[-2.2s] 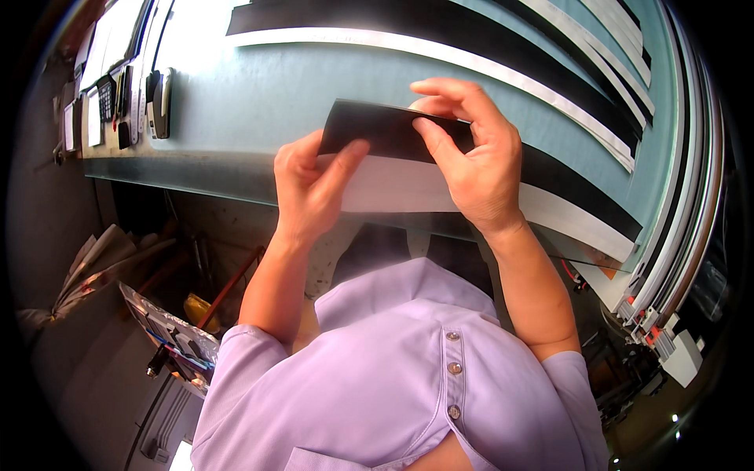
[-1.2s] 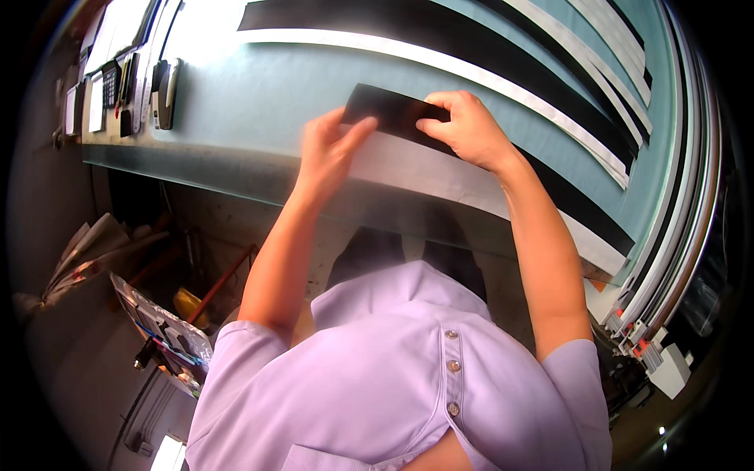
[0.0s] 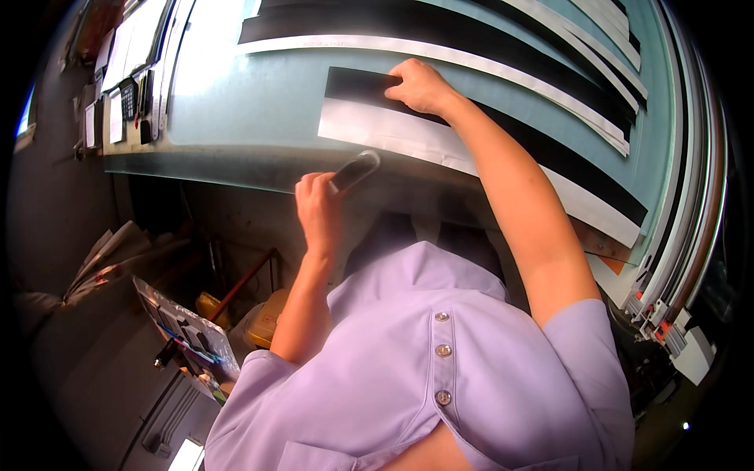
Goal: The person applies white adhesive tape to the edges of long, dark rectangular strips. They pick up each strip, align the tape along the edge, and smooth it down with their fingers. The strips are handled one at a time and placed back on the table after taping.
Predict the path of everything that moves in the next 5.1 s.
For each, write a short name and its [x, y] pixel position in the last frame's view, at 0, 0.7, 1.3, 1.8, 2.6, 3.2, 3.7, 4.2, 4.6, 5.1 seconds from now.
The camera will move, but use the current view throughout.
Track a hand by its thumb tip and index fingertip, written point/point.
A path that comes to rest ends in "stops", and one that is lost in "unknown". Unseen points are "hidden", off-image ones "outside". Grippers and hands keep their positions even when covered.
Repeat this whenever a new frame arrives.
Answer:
long black and white strip bundle: [504, 139] [508, 145] [508, 152] [503, 152] [500, 130] [441, 117] [460, 36] [459, 41] [482, 47] [489, 57]
black and silver stapler: [352, 173] [337, 174] [345, 156] [299, 133] [238, 105] [227, 114] stops
left hand: [336, 188]/[329, 176] [329, 188]/[317, 184] [342, 171]/[331, 166] [343, 106]/[310, 81] [258, 106]/[232, 98] [330, 97]/[334, 86] [407, 73]/[392, 62] [459, 141]/[452, 137] [467, 131]/[462, 124] [466, 136]/[465, 130]
right hand: [392, 93]/[400, 93] [387, 92]/[395, 90] [397, 95]/[392, 96] [396, 96]/[392, 99] [383, 69]/[383, 66] [532, 144]/[534, 126] [507, 137]/[507, 126] [498, 152]/[503, 136] [496, 158]/[520, 118] [492, 155]/[517, 115]

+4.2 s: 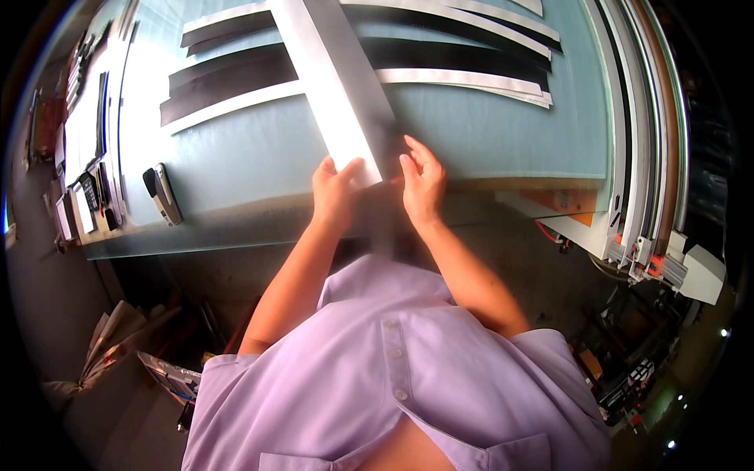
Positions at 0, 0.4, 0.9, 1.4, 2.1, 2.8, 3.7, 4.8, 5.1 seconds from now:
long black and white strip bundle: [332, 65] [333, 69] [336, 77] [342, 76] [348, 75] [342, 72] [347, 79] stops
left hand: [360, 158]/[354, 155] [349, 150]/[346, 144] [346, 156]/[347, 150] [349, 157]/[349, 149] [362, 162]/[365, 151] [370, 170]/[360, 157] [360, 167]/[361, 153] [369, 169]/[360, 155] [372, 172]/[362, 162]
right hand: [400, 155]/[403, 138] [373, 168]/[384, 121] [363, 168]/[371, 122] [372, 166]/[377, 122] [385, 166]/[398, 128] [414, 154]/[415, 149] [398, 173]/[402, 143] [412, 156]/[412, 155] [414, 160]/[417, 157]

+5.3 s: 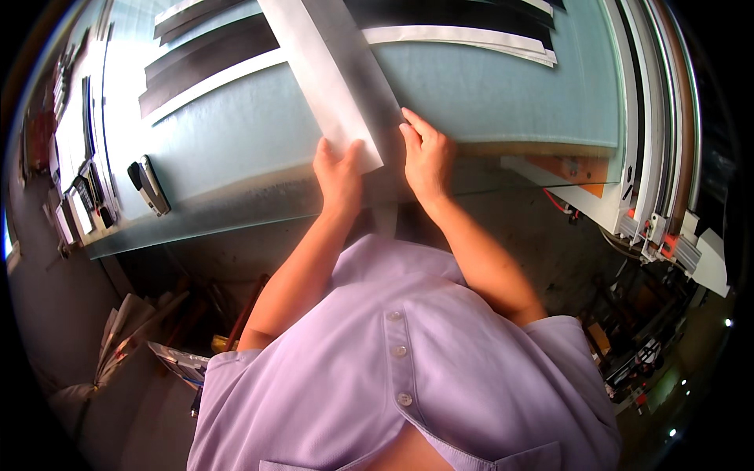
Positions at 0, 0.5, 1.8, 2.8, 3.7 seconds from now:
long black and white strip bundle: [325, 47] [326, 50] [331, 57] [342, 55] [333, 47]
black and silver stapler: [148, 185] [148, 185] [148, 185] [148, 185] [362, 194]
left hand: [357, 140]/[348, 130] [353, 135]/[351, 123] [350, 130]/[351, 123] [236, 146]/[222, 143] [357, 203]/[346, 187]
right hand: [403, 122]/[406, 108] [385, 145]/[396, 102] [367, 149]/[378, 95] [410, 132]/[411, 135] [400, 121]/[399, 125]

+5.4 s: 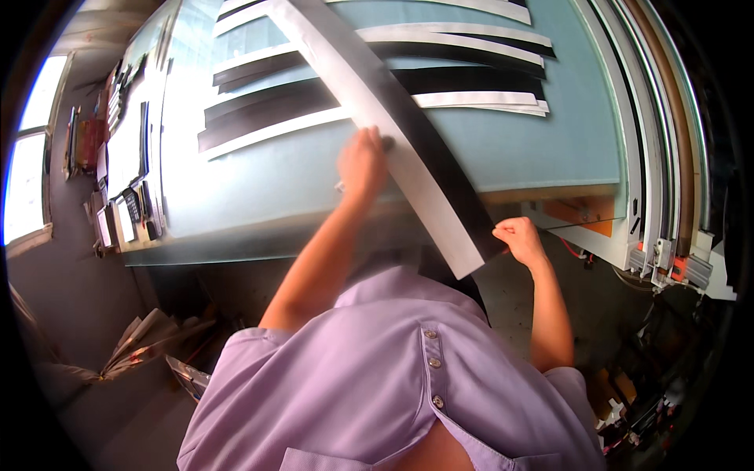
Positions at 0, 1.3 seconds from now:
long black and white strip bundle: [386, 118] [396, 104]
black and silver stapler: [368, 159] [210, 179]
left hand: [374, 130]/[371, 142] [225, 175]/[208, 174]
right hand: [495, 229]/[501, 235] [517, 243]/[515, 229]

